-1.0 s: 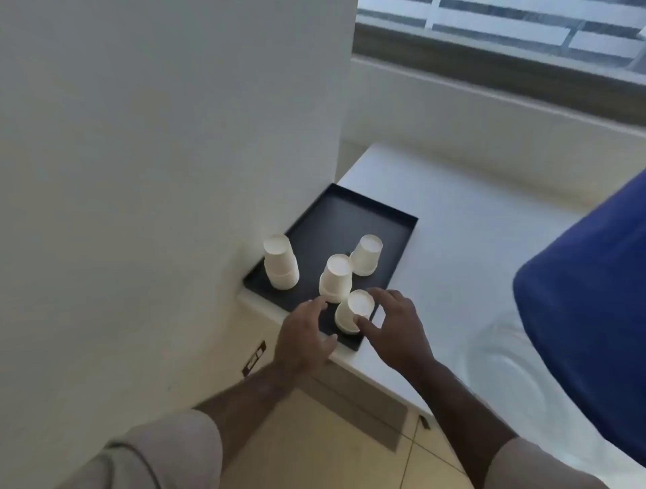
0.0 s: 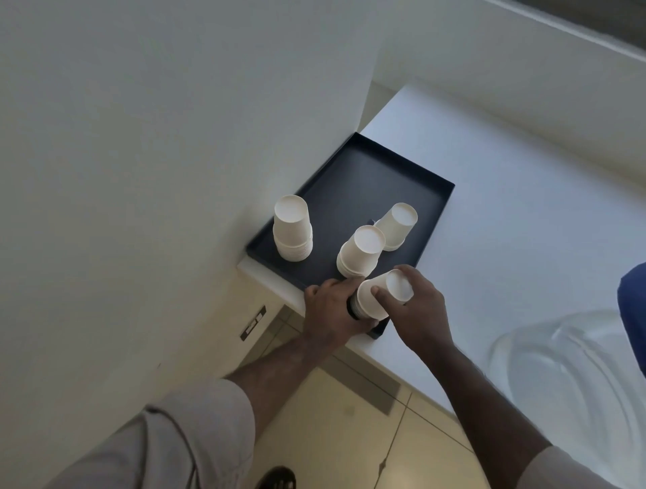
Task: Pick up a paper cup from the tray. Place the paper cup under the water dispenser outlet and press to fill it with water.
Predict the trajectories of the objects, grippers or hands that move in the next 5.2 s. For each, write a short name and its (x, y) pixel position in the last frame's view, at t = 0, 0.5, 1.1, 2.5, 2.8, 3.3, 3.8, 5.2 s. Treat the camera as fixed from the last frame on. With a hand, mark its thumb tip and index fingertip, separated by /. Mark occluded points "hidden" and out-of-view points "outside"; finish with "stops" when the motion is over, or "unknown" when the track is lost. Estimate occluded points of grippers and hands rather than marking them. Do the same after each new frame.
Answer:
white paper cup: (385, 293) (465, 287) (494, 459) (500, 480) stops
left hand: (377, 320)/(365, 280) (375, 328)/(350, 280) outside/(510, 433) outside/(493, 458) outside/(493, 458) outside/(494, 462) outside/(494, 460) outside/(498, 459)
right hand: (375, 289)/(390, 271) (500, 278)/(474, 287) (518, 458)/(458, 447) outside/(548, 483) outside/(546, 484) outside/(546, 483) outside/(548, 482) outside

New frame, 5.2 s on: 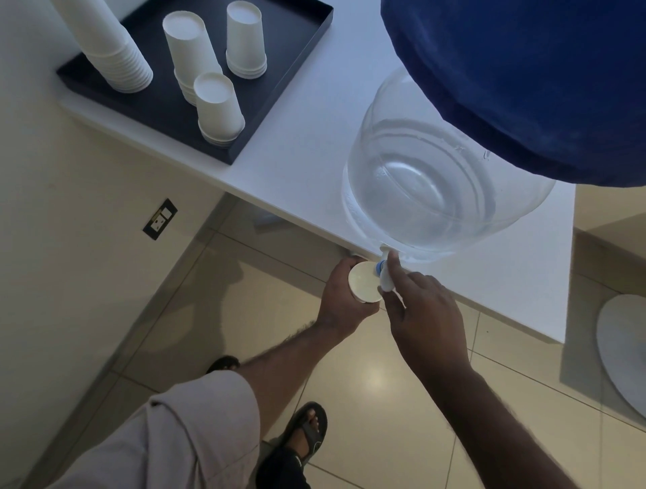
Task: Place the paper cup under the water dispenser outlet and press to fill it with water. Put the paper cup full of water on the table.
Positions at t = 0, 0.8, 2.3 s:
white paper cup: (365, 282) (361, 291) (528, 284)
left hand: (388, 301)/(365, 264) (374, 315)/(361, 273) (522, 305)/(525, 261)
right hand: (387, 292)/(392, 252) (383, 298)/(375, 282) (563, 296)/(555, 275)

